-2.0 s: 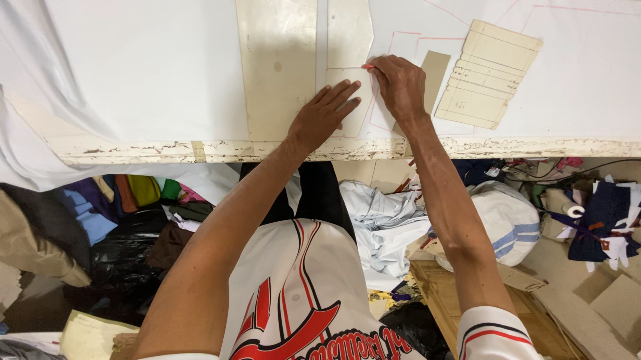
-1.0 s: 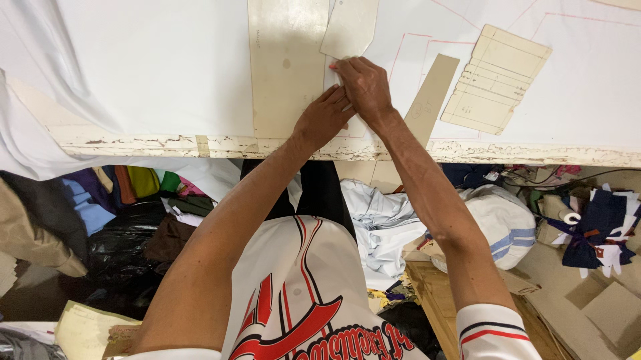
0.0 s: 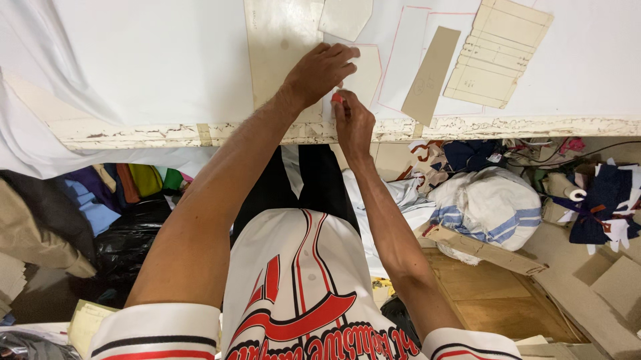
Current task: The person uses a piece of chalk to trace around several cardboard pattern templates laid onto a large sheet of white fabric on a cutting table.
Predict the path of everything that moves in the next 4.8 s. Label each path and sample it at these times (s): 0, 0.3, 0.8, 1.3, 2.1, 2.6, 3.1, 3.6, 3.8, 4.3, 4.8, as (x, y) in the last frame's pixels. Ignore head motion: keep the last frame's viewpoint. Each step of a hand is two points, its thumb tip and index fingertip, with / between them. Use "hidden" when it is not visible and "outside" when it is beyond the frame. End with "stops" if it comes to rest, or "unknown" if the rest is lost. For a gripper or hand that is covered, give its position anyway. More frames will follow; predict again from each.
red tailor's chalk: (338, 99) (337, 95) (354, 105) (371, 97) (335, 91) (337, 47) (363, 44) (356, 42) (356, 43) (371, 54) (372, 126)
left hand: (342, 81)/(353, 67) (341, 83)/(353, 67) (340, 78)/(352, 63) (365, 135)/(356, 103) (368, 143)/(356, 112) (368, 137)/(357, 107) (345, 93)/(342, 60) (346, 102)/(343, 65) stops
right hand: (337, 102)/(339, 90) (335, 97)/(337, 89) (356, 108)/(357, 101) (371, 97)/(373, 97) (336, 93)/(336, 86) (336, 45)/(336, 38) (366, 44)/(365, 42) (356, 43)/(357, 38) (356, 45)/(357, 40) (370, 55)/(371, 47) (373, 128)/(376, 119)

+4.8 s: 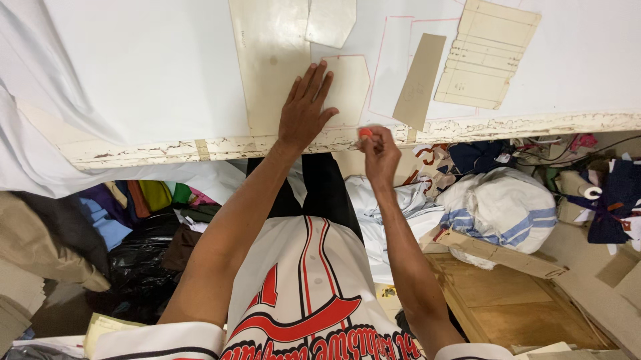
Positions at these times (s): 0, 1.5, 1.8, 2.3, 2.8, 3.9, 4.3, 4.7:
red tailor's chalk: (365, 133) (355, 130) (345, 138) (348, 137) (352, 134) stops
glossy cream five-sided cardboard template: (332, 17) (332, 17) (332, 17) (343, 12) (347, 11) (343, 13) stops
left hand: (339, 114)/(330, 73) (333, 96)/(328, 64) (303, 31)/outside (331, 43)/(343, 3) (341, 48)/(344, 3) (331, 45)/(339, 4) stops
right hand: (365, 135)/(368, 126) (357, 128)/(357, 114) (346, 141)/(351, 121) (349, 139)/(352, 119) (353, 138)/(355, 119) stops

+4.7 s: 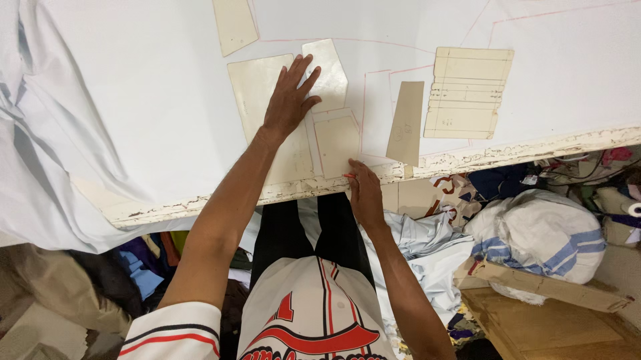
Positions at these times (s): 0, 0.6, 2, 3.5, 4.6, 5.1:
red tailor's chalk: (349, 176) (361, 153) (354, 84) (351, 88) (351, 77) (339, 51)
left hand: (320, 102)/(320, 68) (320, 102)/(319, 69) (328, 109)/(334, 74) (325, 104)/(341, 81) stops
right hand: (352, 177)/(351, 161) (362, 155)/(364, 153) (352, 84)/(353, 81) (351, 89)/(351, 84) (353, 79)/(352, 73) (341, 51)/(340, 49)

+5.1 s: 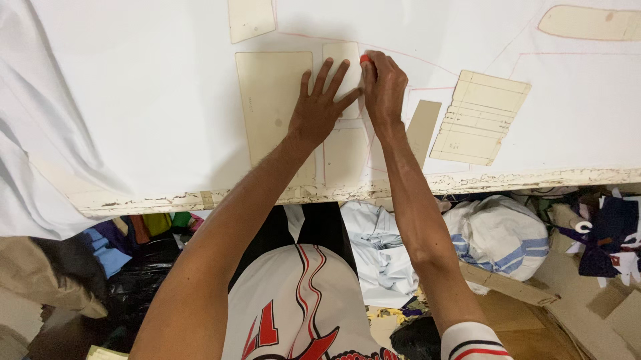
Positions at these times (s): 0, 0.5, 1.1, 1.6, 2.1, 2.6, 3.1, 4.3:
red tailor's chalk: (365, 60) (369, 29) (322, 39) (351, 39) (345, 101) (325, 99) (325, 117) (326, 96)
left hand: (340, 113)/(361, 88) (338, 116)/(346, 74) (342, 117)/(346, 74) (340, 118)/(346, 75) (325, 90)/(343, 71) (324, 77)/(333, 67) (324, 77)/(334, 66) (367, 140)/(348, 107)
right hand: (366, 61)/(366, 59) (369, 27)/(365, 26) (327, 36)/(325, 37) (354, 38)/(354, 35) (351, 103)/(350, 96) (328, 103)/(326, 91) (328, 117)/(327, 107) (327, 96)/(324, 90)

